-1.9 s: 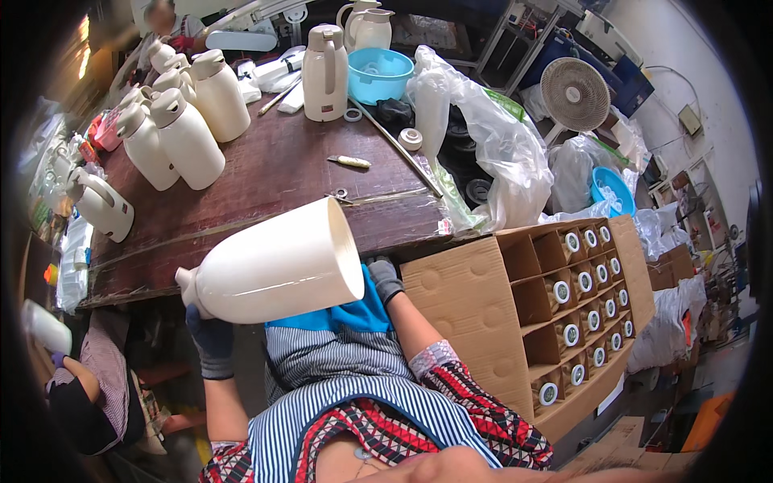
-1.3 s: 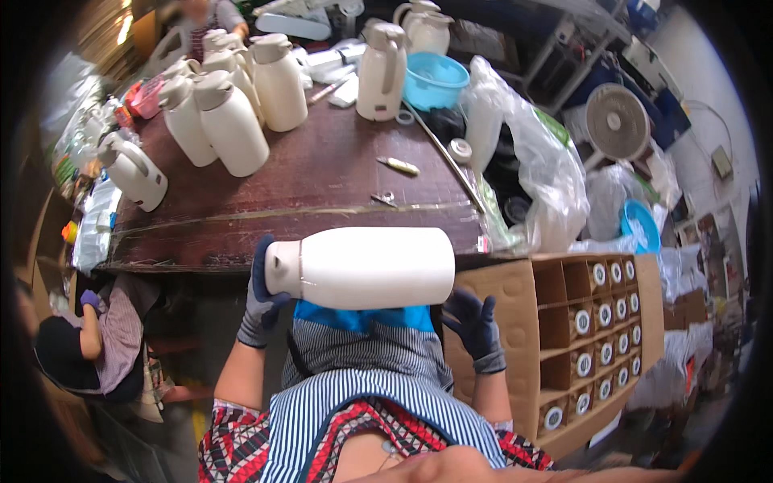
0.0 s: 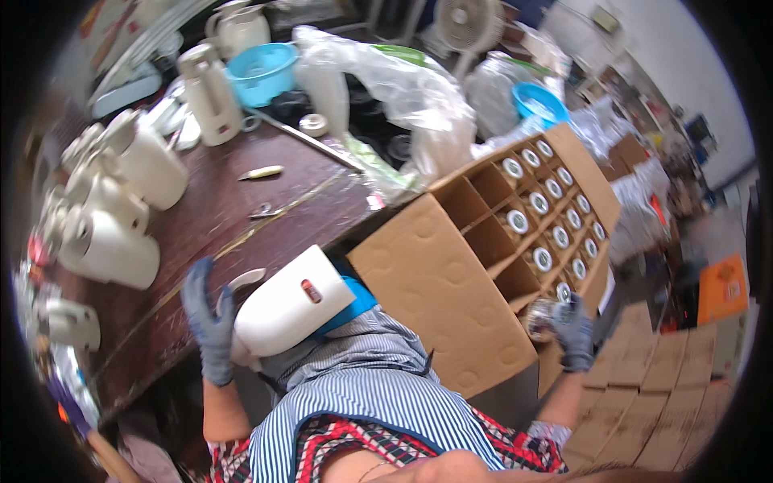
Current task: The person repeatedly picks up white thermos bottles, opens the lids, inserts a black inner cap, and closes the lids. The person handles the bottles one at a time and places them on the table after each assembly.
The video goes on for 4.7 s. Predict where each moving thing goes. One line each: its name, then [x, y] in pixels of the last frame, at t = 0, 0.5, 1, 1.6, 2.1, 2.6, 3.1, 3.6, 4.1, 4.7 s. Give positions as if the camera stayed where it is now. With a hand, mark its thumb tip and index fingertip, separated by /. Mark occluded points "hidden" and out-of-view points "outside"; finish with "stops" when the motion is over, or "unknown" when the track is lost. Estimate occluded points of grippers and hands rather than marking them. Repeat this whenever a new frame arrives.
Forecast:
white thermos jug shell: [287, 307] [263, 321] [263, 321] [267, 340] [278, 335] [287, 329] [294, 333] [299, 338] [301, 342] [295, 343]
silver glass thermos liner: [546, 316] [361, 231] [351, 235] [359, 267] [328, 282] hidden hidden hidden hidden hidden
left hand: [226, 291]/[210, 262] [390, 290]/[316, 182] [308, 299]/[246, 244] [211, 359]/[201, 339] [218, 345]/[207, 323] [233, 333]/[221, 318] [240, 336]/[229, 318] [241, 334]/[233, 320] [244, 338]/[236, 323] [239, 341]/[230, 327]
right hand: [554, 316]/[573, 292] [443, 241]/[431, 86] [379, 269]/[374, 236] [409, 258]/[397, 225] [341, 305]/[333, 263] [332, 317]/[317, 288] [349, 315]/[342, 306] [347, 316]/[338, 296] [356, 328]/[348, 311] [346, 342]/[323, 307]

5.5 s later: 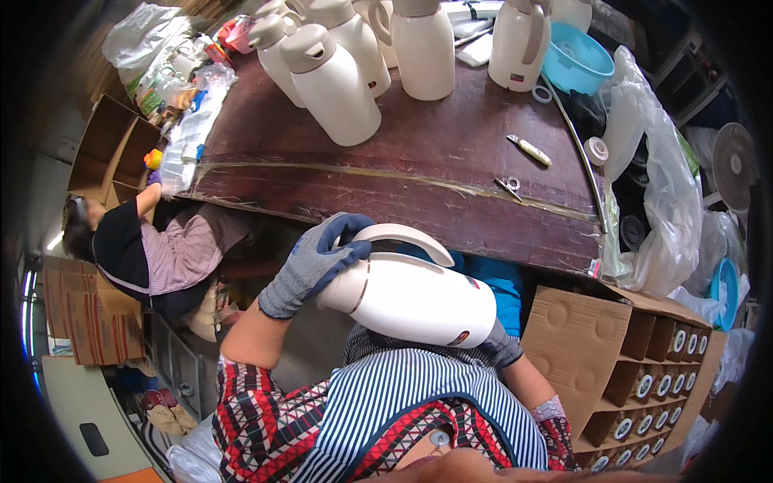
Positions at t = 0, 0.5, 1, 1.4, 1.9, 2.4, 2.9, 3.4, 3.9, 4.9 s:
white thermos jug shell: [417, 299] [433, 303] [435, 305] [446, 303] [444, 302] [449, 307] [449, 301] [441, 302] [417, 326] [422, 342]
silver glass thermos liner: hidden hidden hidden hidden hidden hidden hidden hidden [436, 355] [436, 383]
left hand: [365, 247]/[366, 229] [392, 252]/[393, 216] [388, 258]/[388, 217] [397, 257]/[396, 214] [402, 261]/[397, 209] [397, 264]/[401, 215] [386, 250]/[391, 210] [356, 249]/[363, 218] [379, 257]/[419, 261] [373, 263]/[402, 260]
right hand: [448, 327]/[446, 283] [457, 316]/[456, 272] [451, 327]/[455, 275] [464, 318]/[462, 270] [452, 319]/[457, 272] [460, 321]/[457, 273] [461, 327]/[477, 276] [490, 321]/[499, 285] [463, 379]/[423, 353] [446, 401]/[430, 356]

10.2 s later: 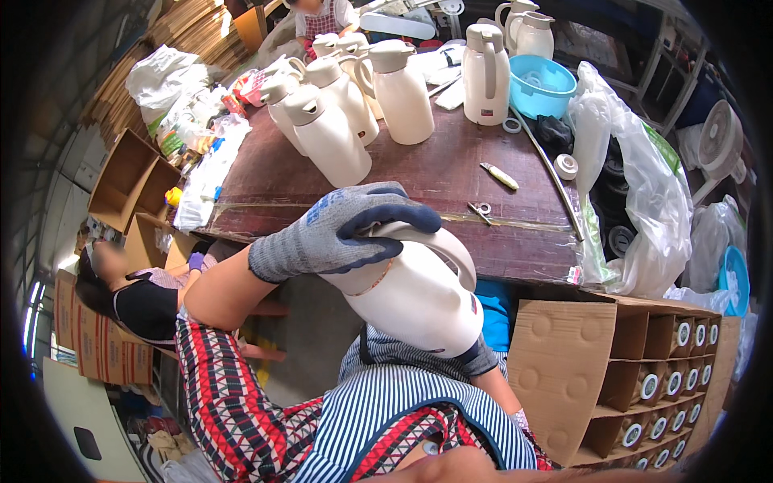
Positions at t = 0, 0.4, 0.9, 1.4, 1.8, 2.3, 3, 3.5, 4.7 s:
white thermos jug shell: [411, 293] [412, 290] [426, 291] [382, 264] [327, 306] [351, 329] [406, 355] [432, 352] [396, 345]
silver glass thermos liner: hidden hidden hidden [392, 265] [317, 308] [356, 331] [405, 357] [431, 356] [395, 344]
black round base cap: hidden hidden hidden hidden hidden [583, 184] [430, 258] [438, 261] [438, 248]
left hand: [402, 253]/[430, 223] [392, 248]/[417, 210] [358, 245]/[358, 206] [385, 254]/[411, 256] [393, 258]/[413, 263] [395, 264]/[414, 268] [406, 263]/[426, 268] [411, 265]/[429, 272] [375, 294]/[388, 297]
right hand: [417, 331]/[425, 286] [415, 332]/[426, 283] [463, 329]/[465, 299] [402, 304]/[431, 283] [594, 222]/[608, 212] [601, 210]/[599, 197] [449, 279]/[421, 258] [442, 286]/[431, 248] [440, 254]/[447, 214]

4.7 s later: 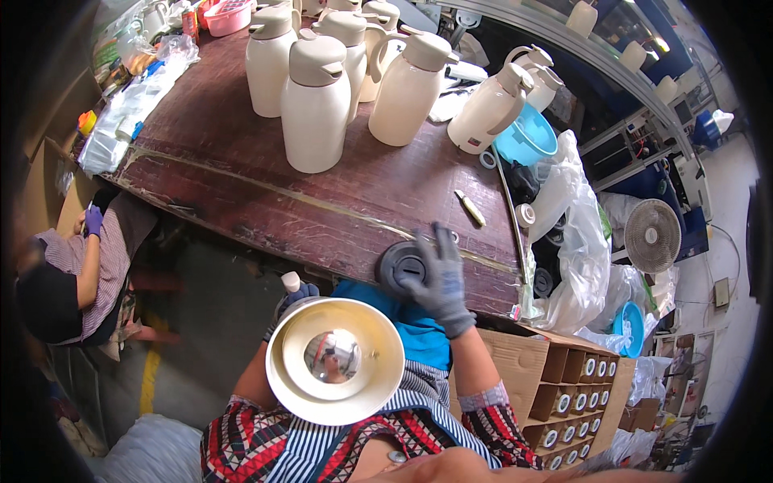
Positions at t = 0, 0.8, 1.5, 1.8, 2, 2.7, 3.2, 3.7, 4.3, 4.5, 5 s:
white thermos jug shell: [333, 357] [365, 298] [383, 290] [394, 301] [392, 309] [398, 311] [387, 334] [379, 324] [373, 316] [373, 317] [362, 351]
silver glass thermos liner: [332, 356] [399, 298] hidden hidden hidden hidden hidden hidden hidden hidden hidden
black round base cap: [403, 268] [473, 273] [484, 310] [505, 324] [497, 330] [511, 337] [492, 360] [476, 351] [477, 342] [479, 337] [453, 365]
left hand: [312, 300]/[325, 304] [285, 279]/[294, 278] [293, 284]/[285, 280] [313, 293]/[308, 278] [322, 301]/[315, 283] [337, 304]/[327, 295] [350, 342]/[344, 328] [341, 336]/[340, 326] [326, 308]/[318, 301] [328, 304]/[324, 293] [321, 299]/[319, 298]
right hand: [403, 274]/[421, 236] [462, 287]/[485, 241] [519, 304]/[477, 270] [465, 335]/[499, 280] [493, 322]/[498, 281] [492, 343]/[498, 303] [468, 355]/[471, 320] [477, 338]/[467, 305] [466, 349]/[472, 311] [469, 339]/[479, 303] [446, 396]/[436, 344]

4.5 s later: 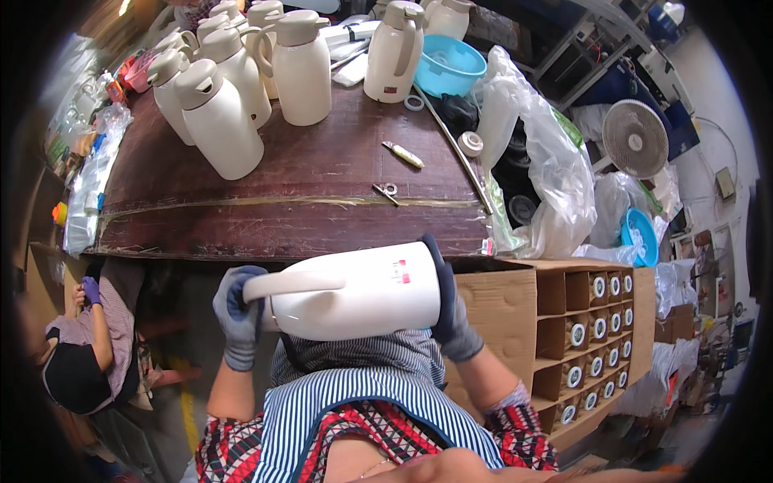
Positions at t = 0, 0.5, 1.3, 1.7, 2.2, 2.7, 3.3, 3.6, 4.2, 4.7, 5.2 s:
white thermos jug shell: [350, 293] [348, 328] [328, 300] [338, 298] [335, 279] [184, 234] [116, 177] stops
white thermos jug shell: [221, 123] [221, 123] [221, 123] [221, 123] [221, 123] [221, 123] [221, 123] [226, 140] [340, 279] stops
silver glass thermos liner: [574, 377] [574, 377] [574, 377] [574, 377] [574, 377] [574, 377] [574, 377] [574, 377] [567, 371] [636, 349] [447, 264]
black round base cap: [438, 284] [404, 321] [360, 270] [366, 275] [396, 256] hidden hidden hidden hidden hidden hidden
small metal key tool: [386, 192] [386, 192] [395, 247] [359, 264] [404, 249] [419, 221] [433, 197] [433, 197] [433, 197] [433, 197] hidden
left hand: [267, 289]/[261, 280] [283, 289]/[282, 289] [265, 288]/[273, 288] [264, 277]/[276, 272] [244, 266]/[243, 267] [138, 197]/[135, 182] [171, 87]/[165, 71] [192, 105]/[188, 83] [270, 267]/[260, 233] [568, 390]/[621, 283] [427, 321]/[415, 232]
right hand: [425, 289]/[430, 247] [405, 357]/[381, 302] [408, 261]/[390, 243] [372, 273]/[367, 250] [401, 250]/[400, 244] [435, 211]/[437, 207] [422, 219]/[438, 193] [453, 299]/[473, 272] [555, 376]/[578, 360] [651, 362]/[694, 313] [494, 323]/[468, 286]

